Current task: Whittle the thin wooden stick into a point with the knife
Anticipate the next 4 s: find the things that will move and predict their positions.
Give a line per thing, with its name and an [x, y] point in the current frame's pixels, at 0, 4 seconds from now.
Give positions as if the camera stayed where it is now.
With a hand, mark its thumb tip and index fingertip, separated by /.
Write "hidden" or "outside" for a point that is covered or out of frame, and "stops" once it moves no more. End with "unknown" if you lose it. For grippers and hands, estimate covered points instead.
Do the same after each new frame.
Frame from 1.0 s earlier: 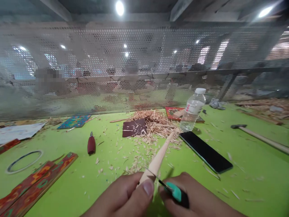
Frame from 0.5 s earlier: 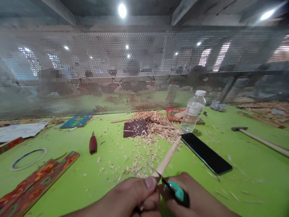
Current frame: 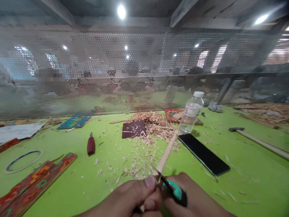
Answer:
black and teal craft knife: [175, 190] [168, 183]
right hand: [151, 202]/[165, 214] [153, 187]/[163, 205]

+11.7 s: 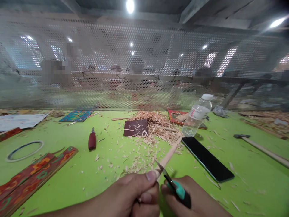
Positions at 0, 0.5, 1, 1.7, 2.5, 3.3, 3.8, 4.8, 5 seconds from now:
thin tapered wooden stick: [164, 163] [166, 167] [145, 162] [138, 159] [137, 167] [139, 170] [138, 169] [136, 165] [137, 168]
black and teal craft knife: hidden [178, 191] [177, 185] [161, 171] [157, 181] [156, 188] [156, 187] [159, 183] [158, 189]
left hand: [160, 169]/[144, 200] [158, 172]/[144, 200] [144, 168]/[138, 197] [157, 181]/[144, 187] [157, 193]/[145, 196] [161, 205]/[146, 196] [158, 191]/[141, 212] [158, 195]/[147, 194] [158, 200]/[145, 207]

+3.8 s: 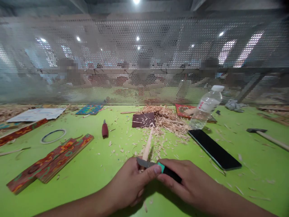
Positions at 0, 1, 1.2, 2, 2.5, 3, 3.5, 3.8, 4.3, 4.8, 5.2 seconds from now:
black and teal craft knife: [162, 168] [165, 164] [164, 169] [163, 169] [163, 167] [163, 168] [172, 161] [171, 159] [166, 157] [168, 155] [166, 168]
left hand: [164, 168]/[150, 184] [164, 171]/[155, 173] [165, 174]/[153, 182] [164, 173]/[152, 184] [164, 164]/[152, 185] [164, 170]/[152, 184] [163, 170]/[150, 175] [158, 164]/[154, 169] [164, 176]/[156, 170] [160, 166]/[151, 172] [167, 176]/[155, 180]
right hand: [157, 176]/[159, 179] [160, 170]/[168, 178] [159, 175]/[167, 183] [157, 176]/[167, 182] [157, 174]/[160, 175] [158, 175]/[161, 173] [166, 153]/[163, 170] [165, 153]/[165, 171] [162, 154]/[161, 169] [162, 158]/[170, 169] [160, 176]/[169, 182]

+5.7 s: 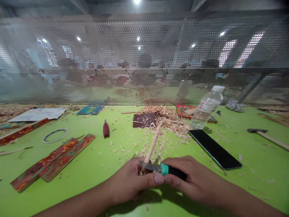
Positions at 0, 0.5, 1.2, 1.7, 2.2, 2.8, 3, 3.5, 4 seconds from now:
thin tapered wooden stick: [150, 153] [151, 156] [152, 154] [156, 159] [153, 156] [151, 153] [150, 153] [150, 154] [155, 161]
black and teal craft knife: [166, 170] [165, 174] [164, 171] [167, 176] [165, 173] [164, 168] [163, 164] [170, 157] [172, 163]
left hand: [168, 178]/[154, 183] [172, 184]/[158, 190] [166, 173]/[151, 189] [170, 179]/[151, 195] [172, 176]/[154, 190] [165, 166]/[153, 185] [164, 163]/[153, 178] [166, 170]/[154, 180] [185, 196]/[185, 182]
right hand: [159, 178]/[168, 183] [159, 182]/[165, 186] [160, 179]/[165, 177] [170, 186]/[165, 184] [171, 179]/[165, 175] [178, 172]/[168, 177] [177, 167]/[169, 172] [162, 161]/[168, 166] [158, 171]/[158, 173]

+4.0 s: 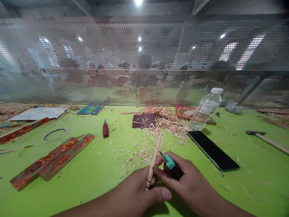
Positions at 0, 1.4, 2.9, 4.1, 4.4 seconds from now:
thin tapered wooden stick: [154, 161] [151, 157] [154, 157] [150, 154] [151, 156]
black and teal craft knife: [170, 163] [168, 156] [167, 177] [164, 171] [165, 177]
left hand: [181, 196]/[183, 182] [168, 179]/[152, 180] [172, 177]/[161, 180] [172, 172]/[160, 186] [176, 188]/[159, 180]
right hand: [156, 171]/[156, 173] [161, 162]/[167, 168] [162, 185]/[171, 196] [169, 178]/[165, 176] [168, 185]/[169, 187]

